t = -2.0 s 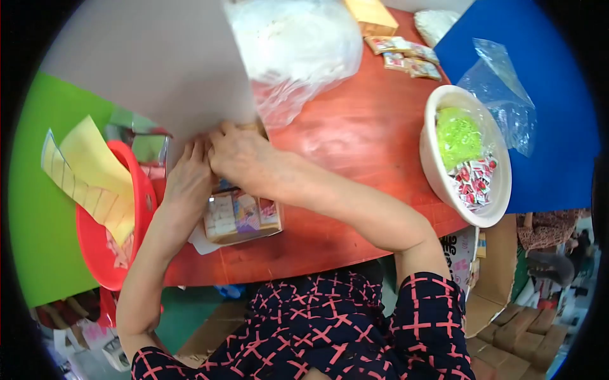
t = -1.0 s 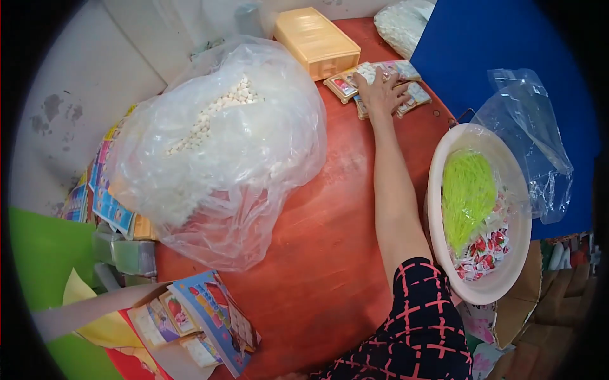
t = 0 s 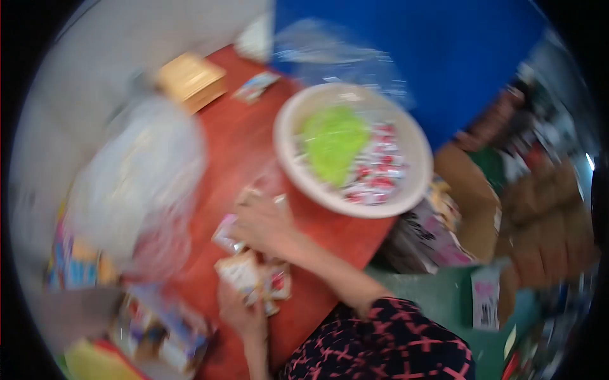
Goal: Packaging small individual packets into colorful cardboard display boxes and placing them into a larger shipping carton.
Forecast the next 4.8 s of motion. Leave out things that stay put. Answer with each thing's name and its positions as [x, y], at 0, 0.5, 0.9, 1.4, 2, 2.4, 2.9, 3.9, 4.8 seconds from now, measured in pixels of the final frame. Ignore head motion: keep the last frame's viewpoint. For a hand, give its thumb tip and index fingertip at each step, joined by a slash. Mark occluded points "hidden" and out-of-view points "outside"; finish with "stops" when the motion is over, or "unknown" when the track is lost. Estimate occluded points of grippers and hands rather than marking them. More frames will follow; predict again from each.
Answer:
pink-label marshmallow packet: [233, 228] [229, 216] [229, 216] [229, 216] [207, 264] [237, 296] [253, 286] [255, 315] [281, 297]
yellow-label marshmallow packet: [241, 275] [241, 281] [242, 287] [204, 237] [176, 246] [230, 322] [239, 321] [240, 342] [256, 333]
yellow-label marshmallow packet: [281, 211] [267, 234] [267, 234] [267, 234] [267, 234] [267, 234] [267, 234] [216, 285] [225, 281]
blue-label marshmallow packet: [257, 86] [262, 83] [254, 131] [219, 144] [266, 230] [287, 232] [250, 227] [251, 282] hidden
left hand: [257, 296]/[230, 281] [257, 299]/[223, 288] [250, 296]/[216, 286] [199, 246]/[190, 229] [181, 264]/[165, 247] [225, 313]/[215, 298] [237, 303]/[223, 292] [246, 332]/[231, 322] [260, 319]/[221, 311]
right hand: [228, 233]/[224, 210] [232, 97]/[253, 82] [226, 148]/[238, 137] [232, 163]/[237, 129] [265, 230]/[271, 199] [284, 235]/[277, 224] [243, 231]/[246, 223] [238, 277]/[236, 260] [269, 263]/[251, 281]

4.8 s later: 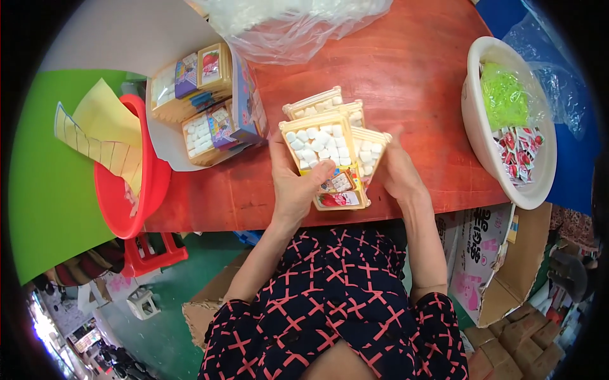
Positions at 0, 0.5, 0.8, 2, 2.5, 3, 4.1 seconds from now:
pink-label marshmallow packet: [368, 160] [354, 153] [391, 157] [413, 187] [371, 133] [391, 173] [353, 128]
yellow-label marshmallow packet: [325, 161] [313, 117] [312, 107] [309, 133] [315, 134] [319, 131] [364, 84]
blue-label marshmallow packet: [314, 103] [314, 103] [314, 103] [314, 103] [343, 127] [354, 167] hidden
left hand: [330, 160]/[294, 124] [308, 114]/[288, 98] [306, 97]/[293, 92] [308, 121]/[287, 109] [316, 126]/[300, 109] [322, 123]/[304, 101] [368, 133]/[347, 84]
right hand: [387, 119]/[345, 126] [381, 99]/[344, 96] [423, 104]/[372, 97] [418, 171]/[450, 141] [367, 109]/[367, 86] [388, 138]/[377, 109] [365, 144]/[381, 93]

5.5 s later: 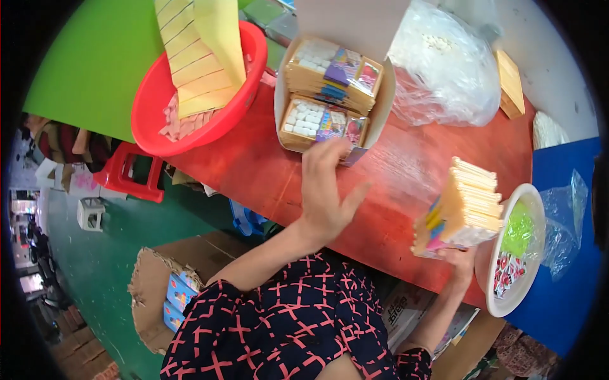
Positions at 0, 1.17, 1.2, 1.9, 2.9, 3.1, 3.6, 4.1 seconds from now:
blue cardboard display box: [331, 100] [365, 131] [364, 131] [366, 132] [378, 133] [380, 137] [379, 130] [377, 132]
pink-label marshmallow packet: [464, 217] [416, 150] [415, 150] [415, 172] [376, 155] [376, 158] [380, 166] [372, 162]
left hand: [370, 182]/[353, 149] [375, 197]/[386, 172] [377, 195]/[386, 169] [384, 199]/[389, 176] [388, 245]/[402, 208] [387, 247]/[403, 213] [371, 199]/[378, 142] [363, 185]/[362, 130]
right hand: [439, 253]/[449, 205] [437, 192]/[412, 156] [437, 191]/[412, 156] [444, 204]/[412, 186] [397, 183]/[382, 152] [391, 185]/[376, 156] [398, 189]/[392, 172] [391, 177]/[389, 144]

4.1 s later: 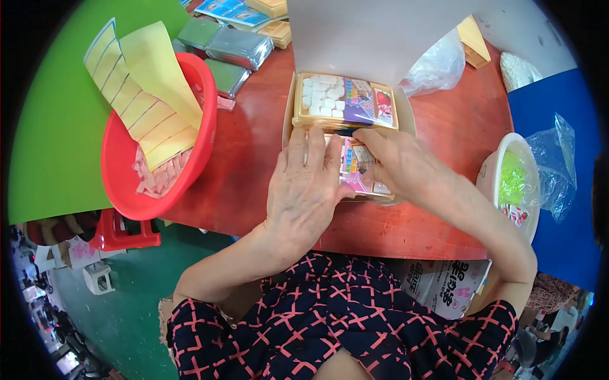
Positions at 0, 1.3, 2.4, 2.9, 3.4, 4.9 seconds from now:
left hand: [347, 190]/[332, 138] [328, 177]/[321, 100] [334, 170]/[326, 99] [337, 172]/[323, 100] [330, 166]/[321, 92] [270, 120]/[255, 119]
right hand: [373, 174]/[363, 141] [379, 195]/[379, 152] [359, 194]/[340, 98] [357, 193]/[341, 96] [360, 191]/[337, 101] [333, 200]/[321, 105]

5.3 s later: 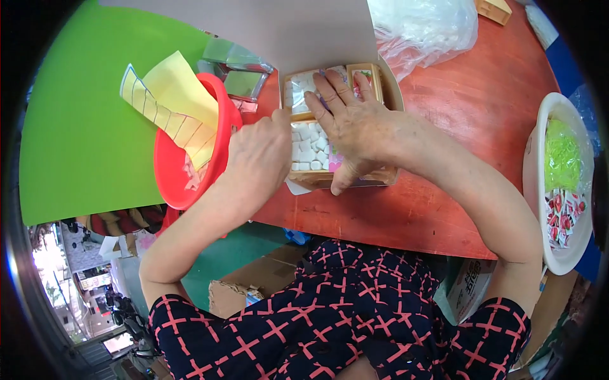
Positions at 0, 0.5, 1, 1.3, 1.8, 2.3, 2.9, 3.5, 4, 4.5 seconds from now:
blue cardboard display box: [338, 126] [336, 126] [339, 124] [337, 124] [339, 123] [354, 116] [371, 115] [358, 119] [373, 115] [361, 129]
left hand: [275, 135]/[271, 132] [280, 137]/[272, 132] [293, 156]/[287, 149] [290, 148]/[293, 113] [308, 142]/[313, 85] [359, 140]/[361, 81] [371, 138]/[374, 89] [367, 141]/[373, 91] [361, 139]/[371, 91] [338, 137]/[348, 89]

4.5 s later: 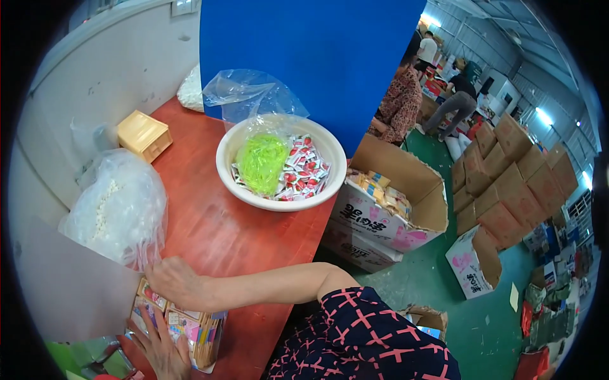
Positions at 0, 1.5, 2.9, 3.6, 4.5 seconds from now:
blue cardboard display box: [179, 321] [170, 337] [177, 322] [171, 322] [179, 318]
left hand: [179, 337]/[152, 310] [183, 344]/[151, 318] [189, 331]/[161, 304] [155, 335]/[128, 329] [153, 334]/[141, 329]
right hand: [162, 283]/[160, 275] [192, 324]/[189, 317] [182, 310]/[147, 283] [174, 321]/[147, 292] [159, 280]/[151, 267]

